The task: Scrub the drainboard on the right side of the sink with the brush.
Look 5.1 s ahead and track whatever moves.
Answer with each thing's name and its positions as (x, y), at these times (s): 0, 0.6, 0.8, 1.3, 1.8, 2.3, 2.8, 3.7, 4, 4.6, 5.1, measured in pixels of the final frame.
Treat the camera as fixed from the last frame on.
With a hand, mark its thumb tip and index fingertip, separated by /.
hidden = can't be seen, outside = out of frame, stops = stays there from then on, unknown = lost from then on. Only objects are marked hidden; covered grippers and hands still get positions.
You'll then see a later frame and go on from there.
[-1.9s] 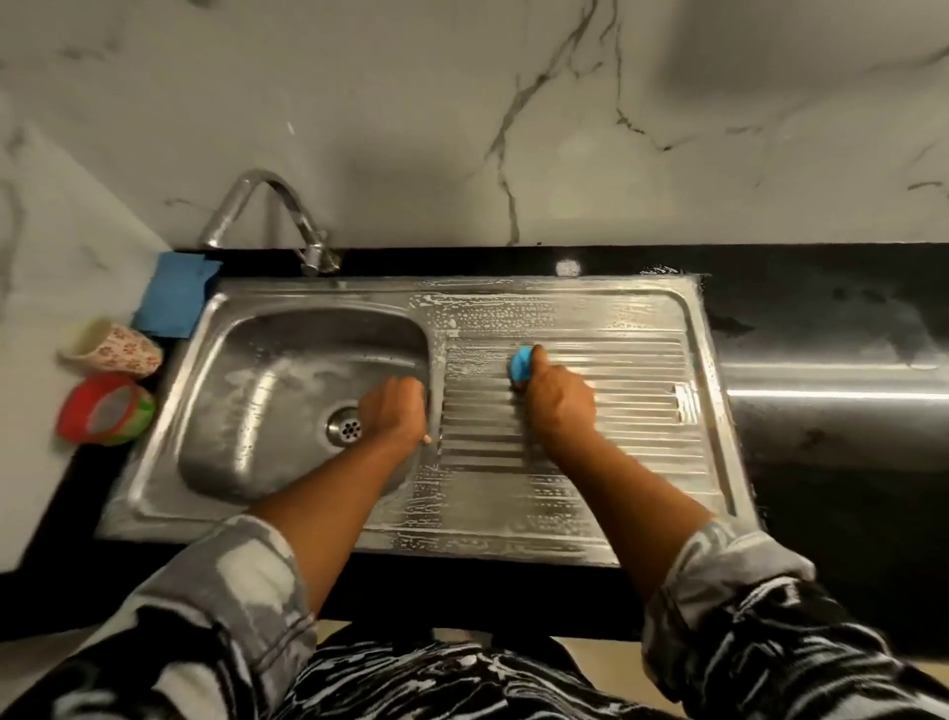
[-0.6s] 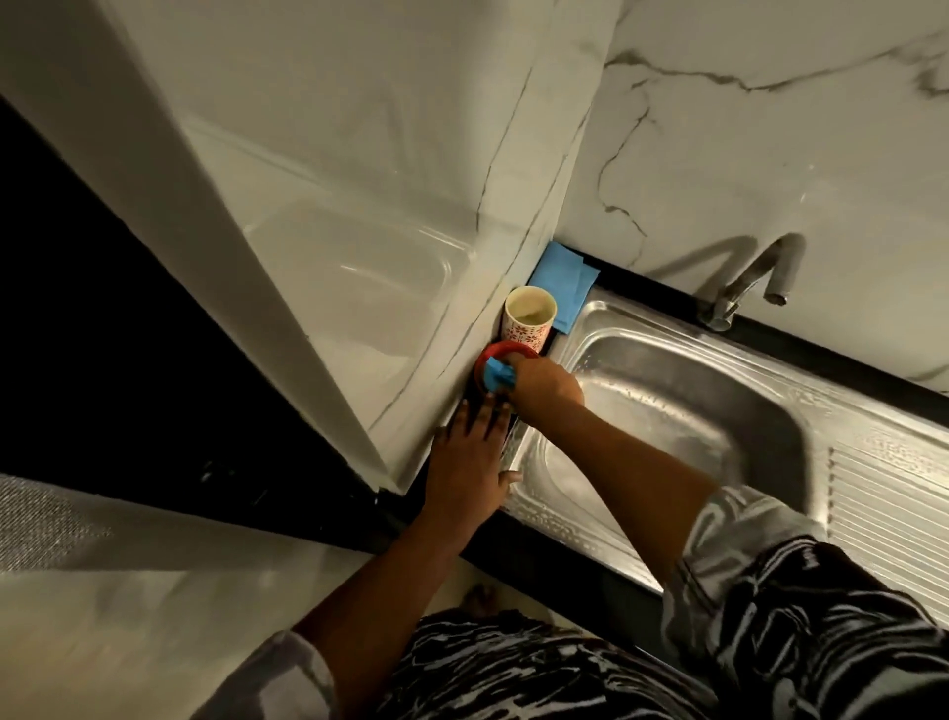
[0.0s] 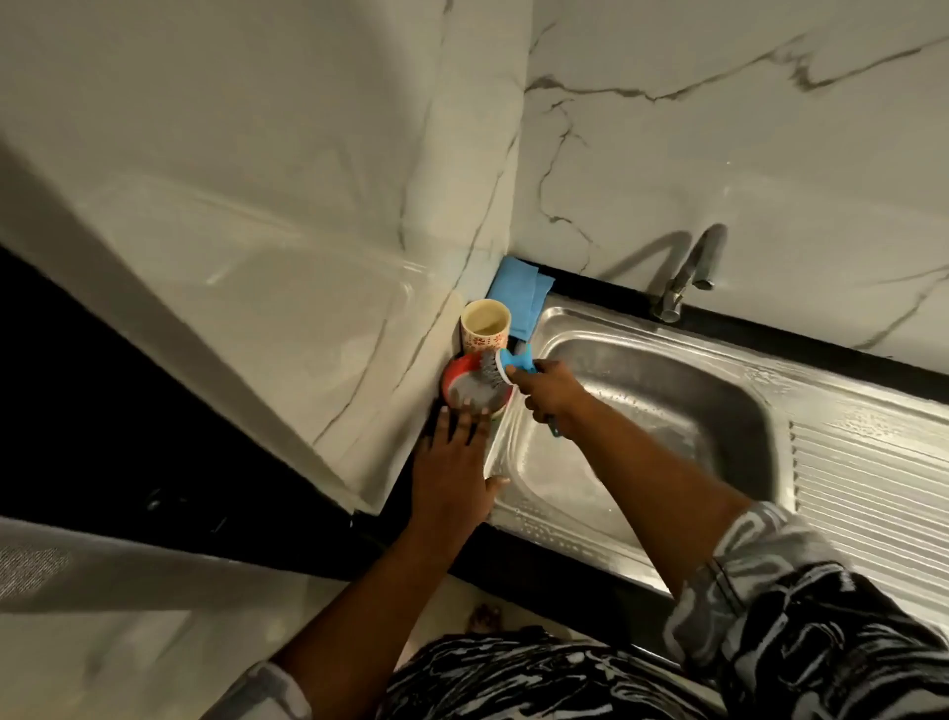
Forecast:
blue dish brush: (517, 362) outside outside outside (855, 554) (931, 572) outside (853, 531) outside outside outside
left hand: (508, 482)/(482, 411) (811, 576)/(791, 494) (836, 588)/(803, 528) (832, 587)/(803, 537) (824, 585)/(817, 520) (827, 587)/(807, 506) (811, 577)/(761, 504) (794, 561)/(777, 531) (805, 575)/(774, 539) (811, 583)/(775, 540) (801, 577)/(770, 534)
right hand: (510, 369)/(516, 375) outside outside outside (885, 573)/(867, 530) outside/(939, 573) outside (888, 551)/(867, 529) outside outside outside

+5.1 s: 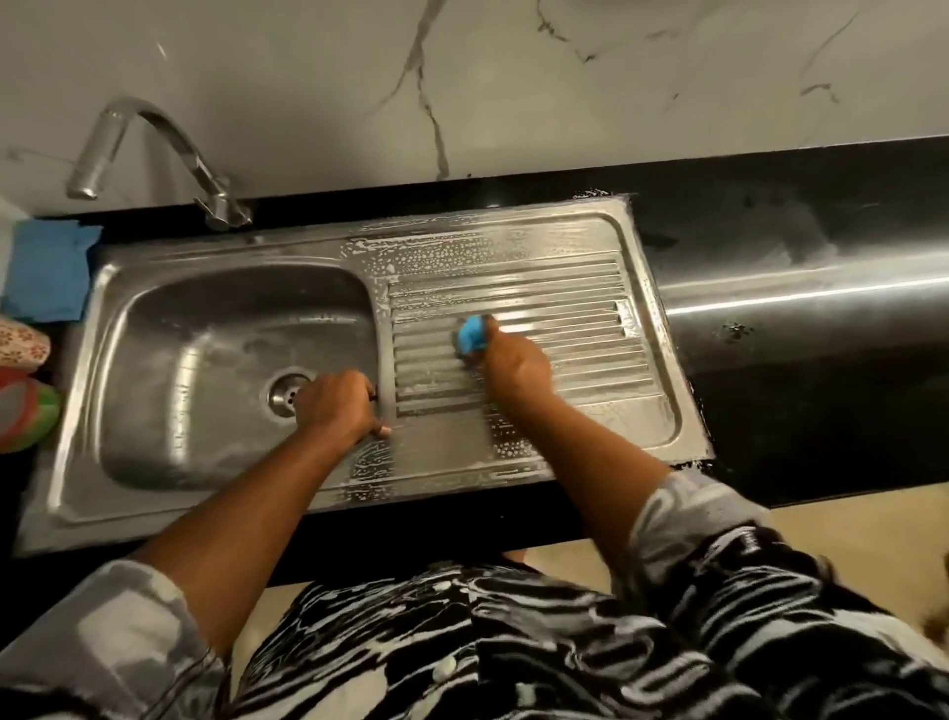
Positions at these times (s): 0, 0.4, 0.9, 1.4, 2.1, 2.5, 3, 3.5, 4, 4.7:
blue dish brush: (473, 336) (556, 317) (554, 330) (406, 365) (399, 316) (342, 340) outside outside (211, 339) (575, 312)
left hand: (391, 436)/(364, 409) (391, 432)/(366, 406) (391, 429)/(366, 406) (385, 429)/(364, 410) (382, 427)/(360, 407) (206, 428)/(161, 403) (65, 495)/outside (58, 495)/outside (199, 470)/(161, 402) (412, 421)/(380, 395)
right hand: (494, 318)/(490, 361) (570, 313)/(565, 347) (574, 310)/(569, 352) (418, 355)/(429, 366) (412, 313)/(417, 321) (334, 359)/(361, 328) outside outside (203, 347)/(205, 353) (580, 316)/(583, 311)

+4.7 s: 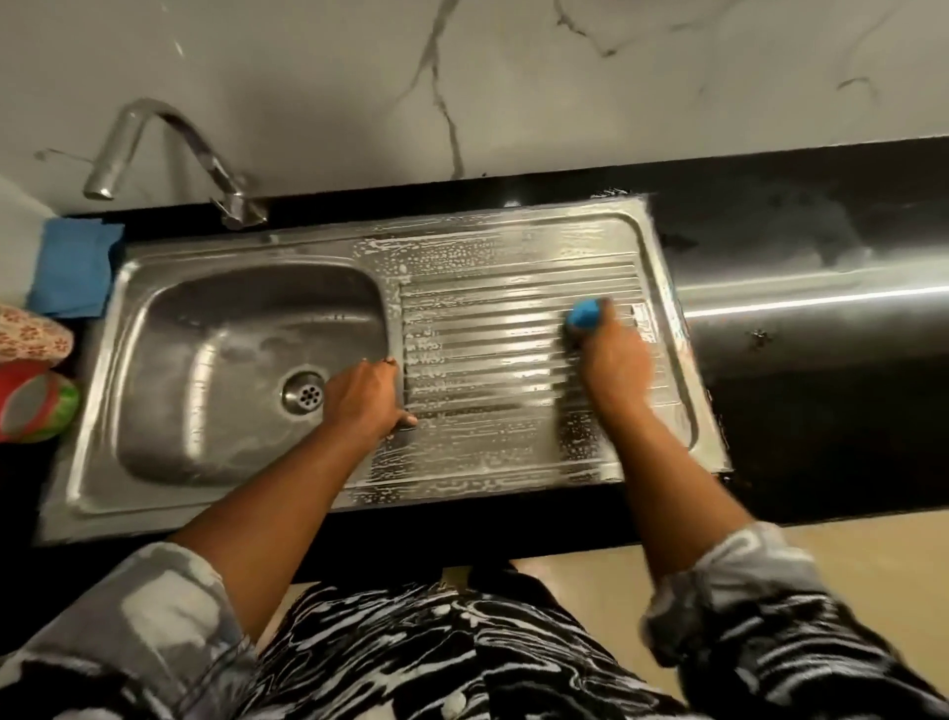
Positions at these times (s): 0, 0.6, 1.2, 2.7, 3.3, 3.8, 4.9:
blue dish brush: (587, 316) (565, 310) (594, 294) (459, 313) (547, 335) (614, 335) (365, 297)
left hand: (419, 424)/(387, 397) (412, 416)/(390, 396) (418, 419)/(387, 396) (419, 421)/(388, 396) (419, 419)/(386, 377) (417, 419)/(387, 364) (379, 455)/(351, 418)
right hand: (592, 321)/(596, 315) (573, 306)/(575, 335) (610, 280)/(609, 310) (460, 306)/(470, 345) (563, 341)/(560, 331) (632, 345)/(637, 331) (373, 301)/(377, 283)

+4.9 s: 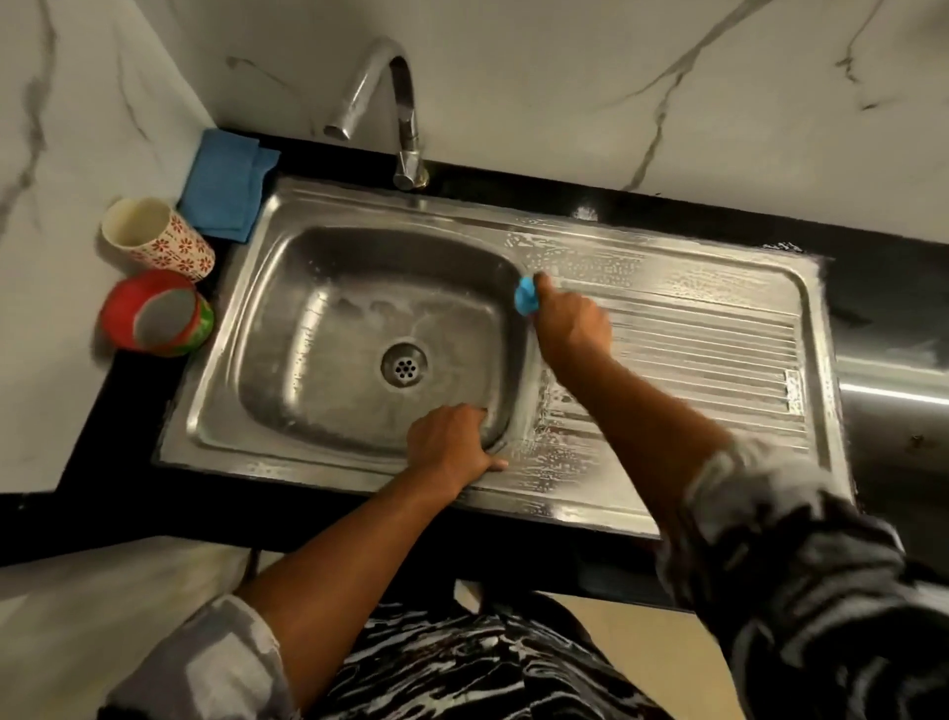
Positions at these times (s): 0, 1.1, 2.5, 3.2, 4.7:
blue dish brush: (528, 295) (511, 408) (534, 269) (458, 457) (129, 307)
left hand: (509, 462)/(479, 414) (509, 464)/(467, 422) (496, 471)/(458, 431) (353, 431)/(307, 383) (184, 402)/(141, 339)
right hand: (539, 302)/(542, 284) (529, 421)/(524, 383) (548, 266)/(551, 278) (457, 470)/(468, 434) (139, 321)/(149, 290)

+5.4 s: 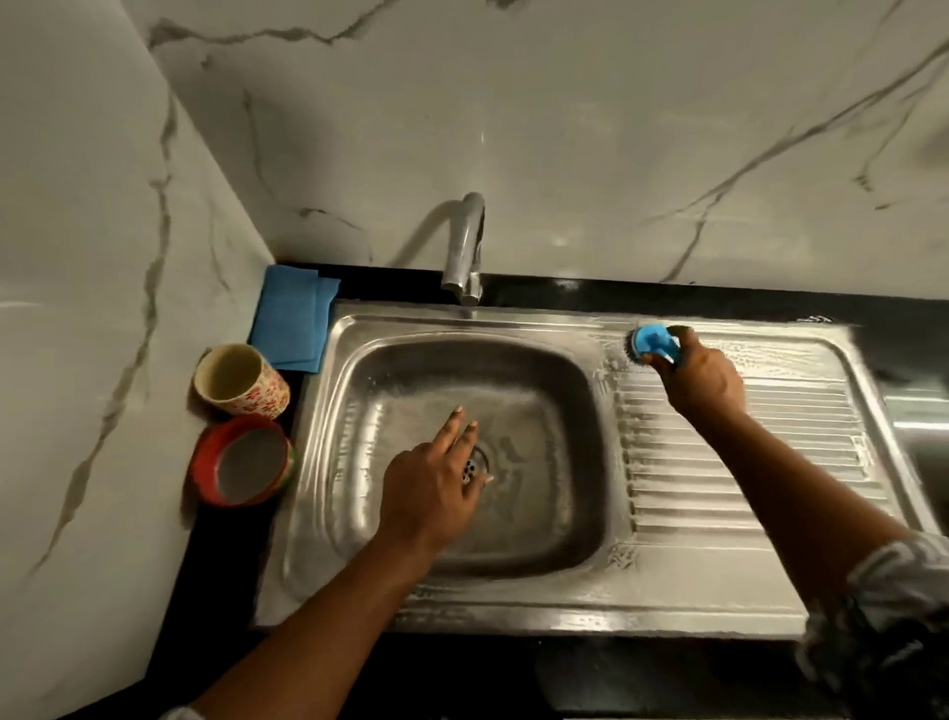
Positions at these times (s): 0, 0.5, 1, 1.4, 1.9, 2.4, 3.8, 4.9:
blue dish brush: (655, 343) (495, 324) (532, 318) (612, 325) (507, 322) (589, 326) (487, 327) (555, 326)
left hand: (488, 477)/(469, 427) (493, 485)/(469, 436) (492, 472)/(465, 423) (492, 479)/(463, 431) (497, 494)/(470, 442) (501, 500)/(469, 453) (446, 445)/(416, 381) (443, 466)/(414, 405)
right hand: (651, 354)/(677, 336) (509, 335)/(517, 317) (540, 330)/(545, 334) (617, 336)/(629, 345) (527, 339)/(530, 328) (595, 337)/(601, 342) (490, 339)/(501, 339) (544, 336)/(562, 355)

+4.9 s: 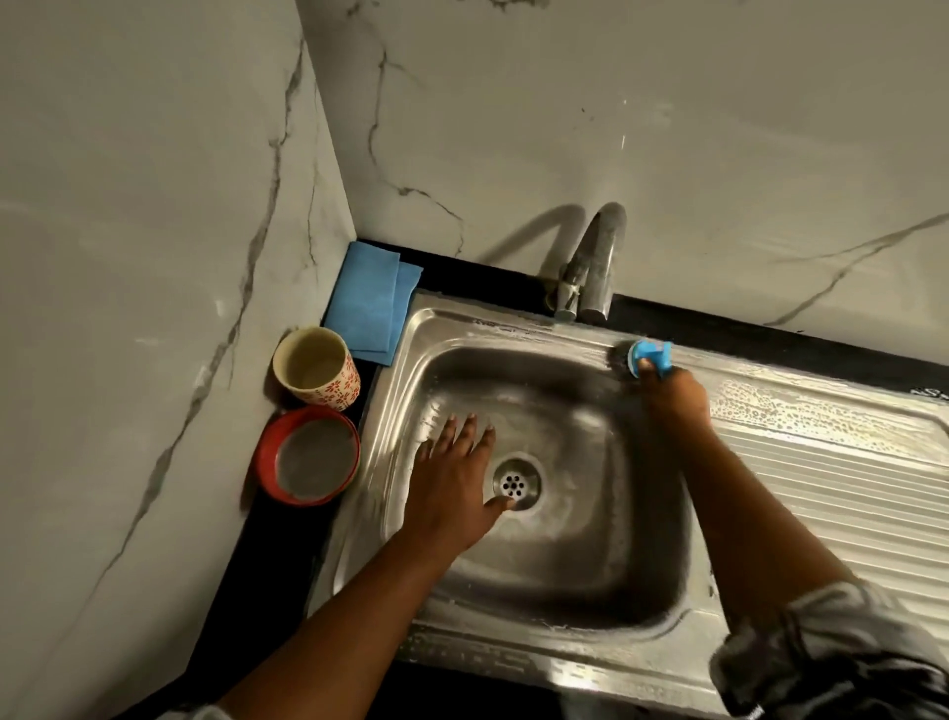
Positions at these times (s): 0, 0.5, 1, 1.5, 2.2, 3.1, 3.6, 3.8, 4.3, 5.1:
blue dish brush: (652, 358) (538, 332) (557, 329) (520, 326) (426, 296) (490, 314) (542, 332) (477, 318) (445, 389) (302, 452)
left hand: (516, 492)/(491, 419) (511, 502)/(489, 428) (529, 510)/(509, 432) (509, 522)/(487, 445) (500, 530)/(483, 451) (517, 553)/(506, 469) (521, 566)/(509, 484) (505, 562)/(500, 483) (412, 596)/(376, 509) (341, 587)/(278, 495)
right hand: (640, 367)/(652, 389) (535, 342)/(549, 351) (553, 352)/(560, 352) (523, 344)/(533, 344) (436, 312)/(445, 313) (498, 341)/(506, 334) (546, 352)/(554, 354) (478, 343)/(485, 343) (423, 390)/(456, 414) (303, 460)/(311, 428)

